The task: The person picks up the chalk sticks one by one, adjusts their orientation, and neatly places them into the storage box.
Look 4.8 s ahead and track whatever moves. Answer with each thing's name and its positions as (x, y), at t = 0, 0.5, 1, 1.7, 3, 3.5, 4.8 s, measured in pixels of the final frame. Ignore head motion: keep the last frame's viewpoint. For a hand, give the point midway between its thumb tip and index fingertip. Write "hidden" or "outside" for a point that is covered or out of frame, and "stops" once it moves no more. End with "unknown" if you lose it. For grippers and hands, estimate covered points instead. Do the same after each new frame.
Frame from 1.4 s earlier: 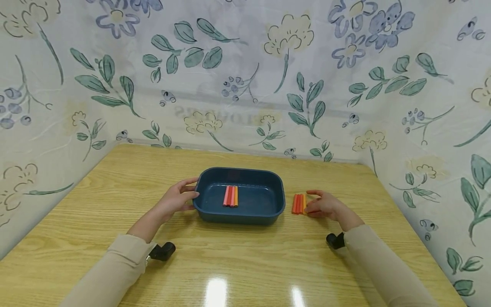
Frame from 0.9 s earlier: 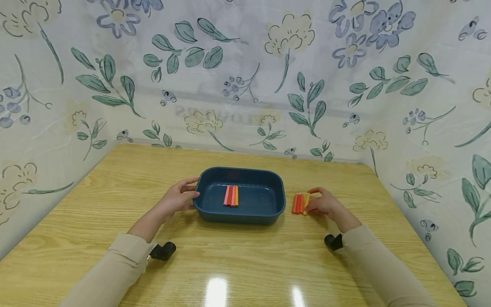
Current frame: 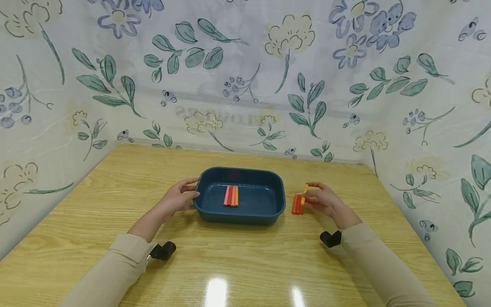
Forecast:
yellow chalk stick: (305, 194) (297, 186) (281, 179) (253, 172) (239, 196) stops
right hand: (292, 188) (284, 181) (269, 173) (240, 168) (228, 191) (226, 173) (275, 177)

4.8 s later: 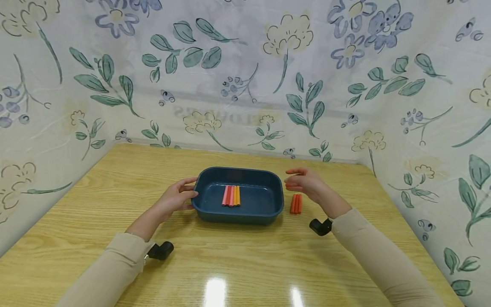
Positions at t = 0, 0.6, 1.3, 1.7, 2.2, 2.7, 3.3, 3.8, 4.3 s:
orange chalk stick: (300, 203) (300, 203) (301, 203) (301, 198) (293, 190) (276, 179) (255, 170) (242, 175) (242, 189)
right hand: (273, 176) (287, 194) (288, 199) (288, 191) (280, 181) (263, 171) (242, 164) (228, 172) (229, 188)

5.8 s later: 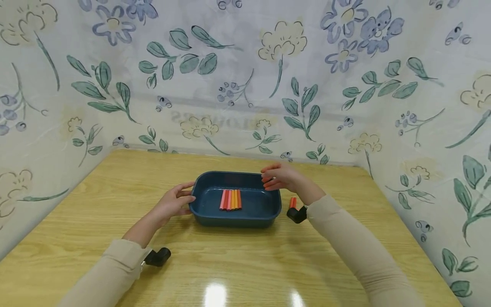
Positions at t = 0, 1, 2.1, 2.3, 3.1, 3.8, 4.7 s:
red chalk stick: (295, 203) (295, 203) (296, 203) (296, 198) (279, 180) (255, 171) (244, 188)
right hand: (250, 173) (279, 195) (282, 198) (283, 192) (267, 175) (244, 166) (231, 187)

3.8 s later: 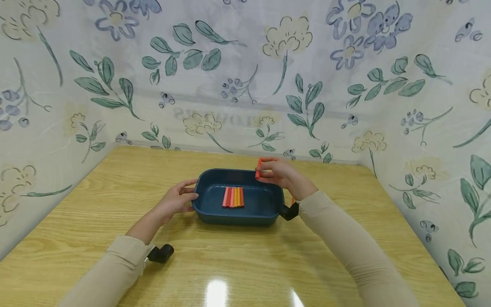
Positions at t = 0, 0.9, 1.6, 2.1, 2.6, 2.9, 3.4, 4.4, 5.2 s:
red chalk stick: (259, 169) (247, 186) (245, 196) stops
orange chalk stick: (293, 201) (293, 201) (293, 201) (293, 201) (293, 201) (293, 201) (293, 201) (293, 204) (286, 183)
right hand: (247, 164) (234, 185) (232, 188) (235, 171) (260, 175) (273, 180) (281, 194) (277, 202) (275, 178)

